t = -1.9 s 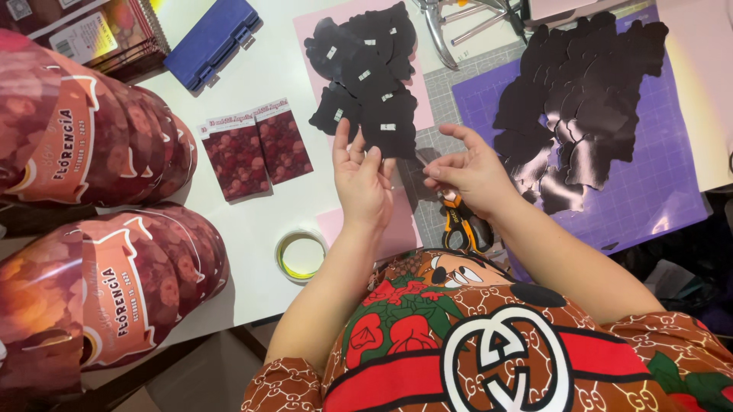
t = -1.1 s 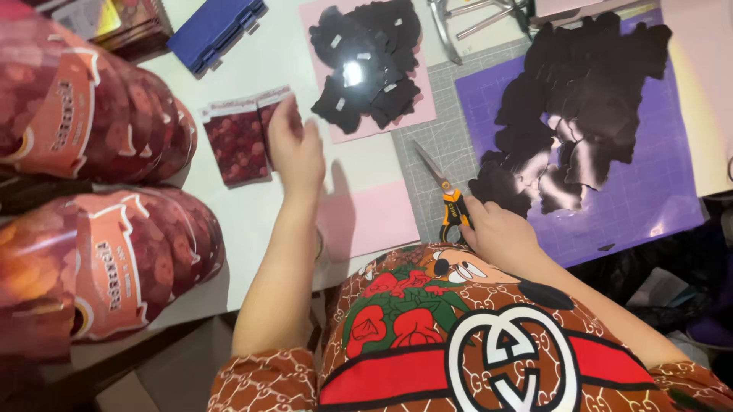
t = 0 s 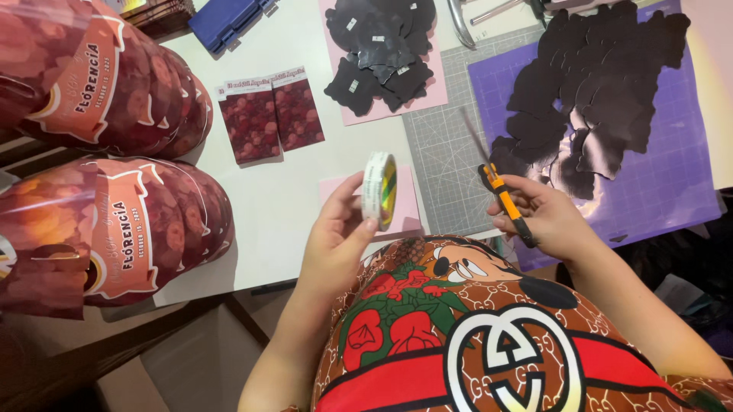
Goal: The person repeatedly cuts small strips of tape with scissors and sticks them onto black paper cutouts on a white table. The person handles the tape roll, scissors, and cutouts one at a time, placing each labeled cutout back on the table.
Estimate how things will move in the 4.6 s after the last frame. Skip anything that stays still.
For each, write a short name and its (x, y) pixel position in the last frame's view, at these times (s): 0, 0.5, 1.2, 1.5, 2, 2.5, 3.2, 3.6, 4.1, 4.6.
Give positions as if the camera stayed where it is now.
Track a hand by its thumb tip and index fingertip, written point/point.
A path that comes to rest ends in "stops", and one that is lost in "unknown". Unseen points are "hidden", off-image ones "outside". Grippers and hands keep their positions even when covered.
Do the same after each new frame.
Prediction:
orange and black scissors: (495, 181) (506, 201) (505, 234) (503, 233) (504, 238) (500, 236) (499, 233) (457, 190) (481, 208) (481, 208)
roll of tape: (380, 191) (410, 244) (415, 233) (416, 236) (416, 241) (414, 242) (415, 242) (369, 195) stops
left hand: (373, 223)/(364, 176) (401, 237)/(417, 205) (412, 230)/(420, 190) (412, 234)/(423, 193) (415, 238)/(427, 199) (412, 235)/(425, 195) (413, 236)/(426, 199) (395, 213)/(407, 176) (460, 210)/(477, 185) (489, 182)/(477, 156)
right hand: (495, 227)/(498, 182) (522, 246)/(497, 196) (527, 267)/(488, 232) (522, 264)/(487, 233) (529, 271)/(484, 237) (525, 267)/(486, 233) (518, 262)/(482, 228) (473, 220)/(473, 203) (479, 200)/(474, 193) (515, 177)/(515, 175)

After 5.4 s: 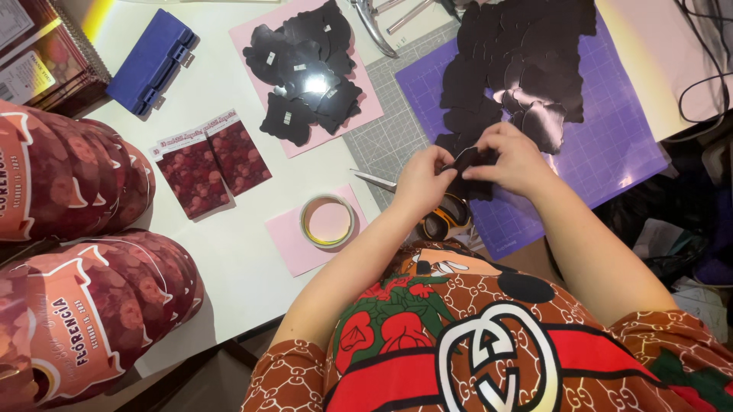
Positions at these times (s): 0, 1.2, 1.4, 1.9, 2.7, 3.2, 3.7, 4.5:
orange and black scissors: (440, 208) (440, 208) (440, 208) (410, 197) (424, 198) (442, 213) (444, 229) (442, 233)
roll of tape: (329, 222) (329, 222) (329, 222) (333, 225) (325, 221) (349, 246) (358, 253) (361, 256)
black paper cutout: (470, 174) (289, 77) (281, 65) hidden hidden hidden hidden hidden
left hand: (456, 172)/(450, 163) (296, 80)/(263, 62) (283, 123)/(269, 109) (326, 247)/(310, 226) (353, 233)/(345, 214) (340, 233)/(342, 209) (358, 245)/(358, 213) (368, 248)/(368, 215)

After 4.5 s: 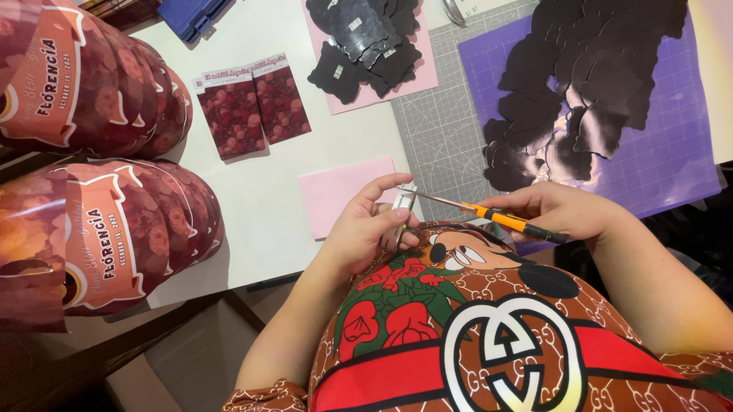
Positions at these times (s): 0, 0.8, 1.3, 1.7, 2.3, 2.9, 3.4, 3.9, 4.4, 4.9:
orange and black scissors: (481, 212) (438, 171) (447, 163) stops
roll of tape: (400, 217) (341, 183) stops
black paper cutout: hidden (531, 68) (531, 68) (531, 68) (524, 66) (508, 68) (430, 107) (397, 33) (390, 37) (390, 37)
large pile of black paper cutouts: (582, 80) (582, 80) (582, 80) (582, 80) (582, 80) (582, 80) (582, 80) (582, 80) (596, 77) (562, 87)
left hand: (407, 212)/(410, 180) (370, 201)/(380, 172) (440, 187)/(452, 164) (454, 171)/(447, 131) (436, 170)/(438, 145) (448, 139)/(443, 112) (428, 111)/(401, 76) (365, 164)/(345, 136) (376, 185)/(366, 167) (446, 197)/(452, 161)
right hand: (512, 240)/(474, 212) (446, 200)/(442, 182) (452, 179)/(449, 171) (523, 128)/(520, 129) (525, 65)/(536, 83) (513, 75)/(532, 69) (434, 105)/(440, 96) (386, 12)/outside (619, 77)/(673, 56) (562, 109)/(599, 92)

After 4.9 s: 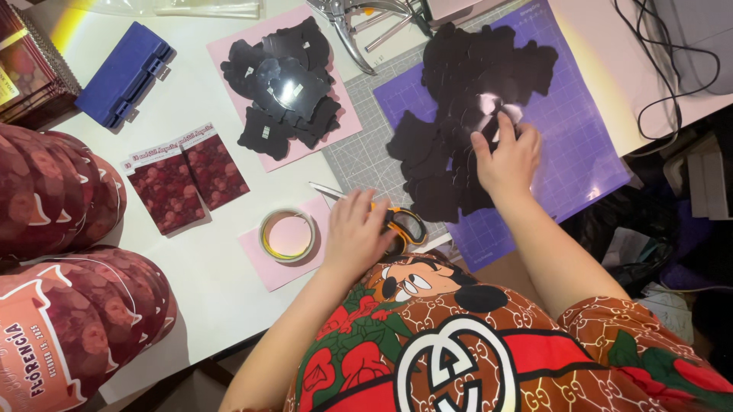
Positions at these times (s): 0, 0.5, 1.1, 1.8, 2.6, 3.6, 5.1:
orange and black scissors: (387, 216) (387, 216) (387, 216) (387, 216) (364, 215) (393, 245) (356, 221)
roll of tape: (289, 235) (289, 235) (289, 235) (289, 235) (286, 227) (329, 271) (289, 245)
large pile of black paper cutouts: (472, 114) (463, 122) (461, 149) (431, 126) stops
left hand: (390, 231)/(386, 199) (428, 223)/(423, 178) (426, 211)/(413, 164) (380, 201)/(364, 167) (295, 238)/(286, 211) (328, 265)/(328, 232) (423, 202)/(434, 183)
right hand: (475, 134)/(503, 114) (447, 57)/(462, 24) (512, 131)/(526, 88) (460, 206)/(485, 140) (395, 245)/(392, 214) (446, 252)/(405, 226) (440, 192)/(441, 193)

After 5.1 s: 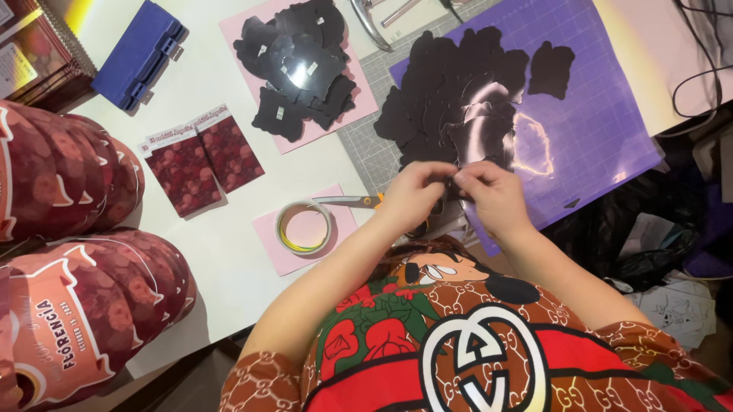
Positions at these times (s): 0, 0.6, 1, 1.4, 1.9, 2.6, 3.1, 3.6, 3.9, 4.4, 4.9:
orange and black scissors: (373, 201) (373, 201) (373, 201) (373, 201) (373, 201) (384, 202) (397, 196) (407, 226) (417, 224) (410, 220) (376, 201)
roll of tape: (306, 228) (306, 228) (306, 228) (306, 228) (306, 228) (306, 228) (311, 222) (346, 243) (349, 248) (340, 249) (290, 235)
black paper cutout: (481, 140) (490, 135) (449, 134) (426, 143) (397, 162) (298, 103) stops
left hand: (443, 184)/(455, 165) (470, 130)/(478, 105) (443, 144)/(441, 134) (419, 155)/(420, 140) (389, 153)/(385, 155) (307, 129)/(285, 114) (324, 235)/(316, 206) (341, 243)/(334, 212) (344, 248)/(340, 215) (340, 250)/(334, 229) (341, 236)/(338, 210)
right hand: (460, 174)/(461, 175) (515, 155)/(514, 154) (461, 144)/(463, 145) (423, 147)/(431, 144) (397, 159)/(406, 128) (415, 217)/(402, 193) (422, 231)/(407, 190) (450, 239)/(414, 210) (462, 231)/(421, 208) (450, 227)/(417, 206) (400, 223)/(399, 210)

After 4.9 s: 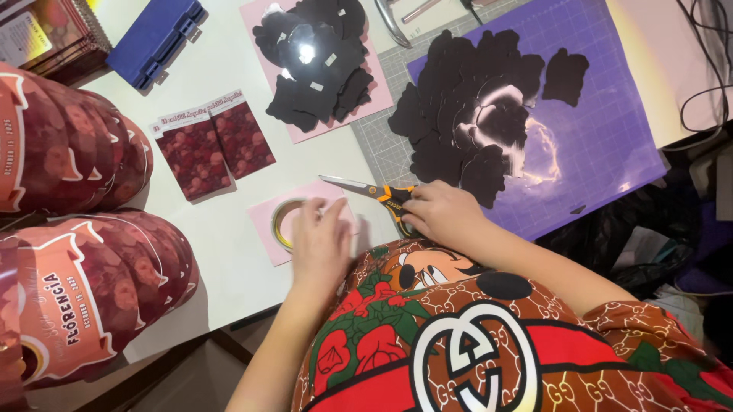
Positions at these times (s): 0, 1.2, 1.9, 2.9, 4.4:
orange and black scissors: (387, 193) (388, 192) (388, 192) (375, 196) (410, 203)
roll of tape: (297, 224) (298, 225) (298, 225) (293, 208) (337, 231)
black paper cutout: (436, 160) (432, 157) (435, 160) (326, 74) (326, 74)
left hand: (349, 228)/(348, 201) (424, 179)/(412, 146) (432, 180)/(419, 146) (302, 221)/(287, 194) (333, 228)/(332, 201)
right hand: (407, 219)/(407, 206) (436, 166)/(445, 159) (438, 169)/(444, 148) (405, 208)/(402, 188) (457, 212)/(413, 193)

